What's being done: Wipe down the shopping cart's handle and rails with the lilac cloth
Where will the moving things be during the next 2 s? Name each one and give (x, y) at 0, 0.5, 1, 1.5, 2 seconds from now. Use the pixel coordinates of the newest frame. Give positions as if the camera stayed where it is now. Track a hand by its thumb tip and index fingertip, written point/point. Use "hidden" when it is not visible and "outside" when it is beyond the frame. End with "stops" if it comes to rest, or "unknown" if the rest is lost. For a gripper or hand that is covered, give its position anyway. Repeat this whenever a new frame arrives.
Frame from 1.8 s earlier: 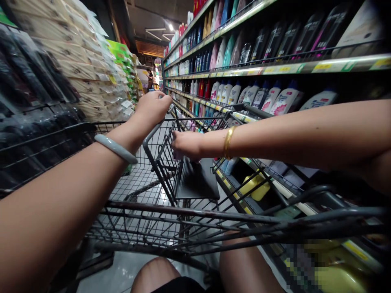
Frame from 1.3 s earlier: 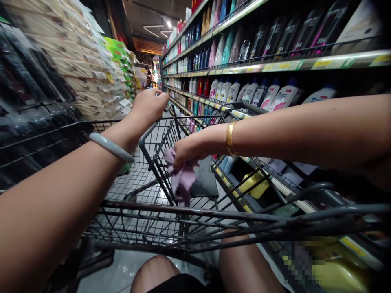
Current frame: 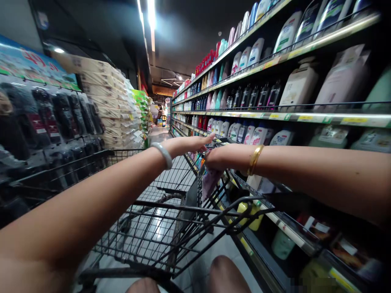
lilac cloth: (184, 209) (210, 212) (202, 199) (217, 179) (235, 177)
black wire shopping cart: (156, 199) (157, 204) (154, 202) (163, 194) (181, 185)
left hand: (215, 136)/(215, 149) (165, 210)/(153, 213) (165, 201)/(149, 207) (192, 182)/(179, 187) (211, 174)/(198, 179)

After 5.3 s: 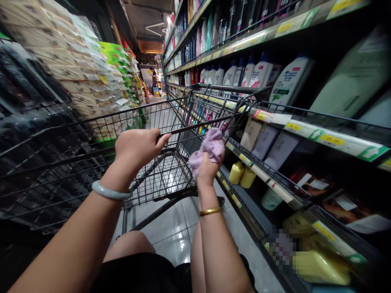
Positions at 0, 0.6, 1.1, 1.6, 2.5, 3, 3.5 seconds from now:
lilac cloth: (208, 151) (206, 149) (204, 155) (198, 165) (194, 179) (184, 171) (170, 157)
black wire shopping cart: (137, 159) (157, 152) (164, 151) (165, 149) (154, 154) (147, 156) (140, 154)
left hand: (170, 135)/(153, 143) (202, 166)/(213, 150) (207, 166)/(214, 163) (203, 176)/(210, 173) (191, 185)/(196, 182) (180, 175)/(186, 170) (169, 163)/(171, 154)
right hand: (202, 153)/(208, 140) (215, 151)/(206, 146) (227, 155)/(219, 152) (221, 153)/(215, 151) unknown

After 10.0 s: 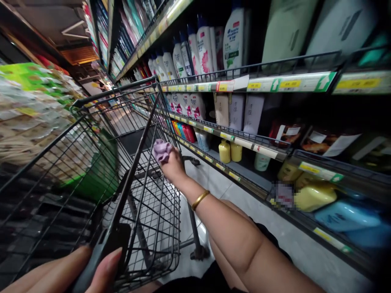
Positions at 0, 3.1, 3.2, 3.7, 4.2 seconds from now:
lilac cloth: (161, 151) (166, 146) stops
black wire shopping cart: hidden (88, 186) (89, 185) (96, 183) (96, 181)
right hand: (158, 159)/(162, 148) (164, 154)/(161, 144) (164, 153)/(162, 141) unknown

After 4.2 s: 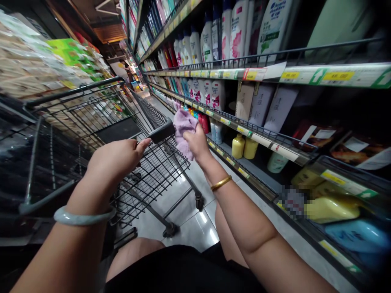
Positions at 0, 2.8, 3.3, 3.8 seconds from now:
lilac cloth: (184, 130) (196, 137) (193, 138) (190, 142)
black wire shopping cart: (122, 151) (124, 147) (130, 139) (130, 139)
left hand: (151, 141)/(138, 159) (158, 141)/(147, 158) (170, 134)/(157, 152) (173, 131)/(162, 147)
right hand: (181, 131)/(185, 118) (193, 139)/(193, 129) (194, 141)/(192, 132) (191, 143)/(191, 137)

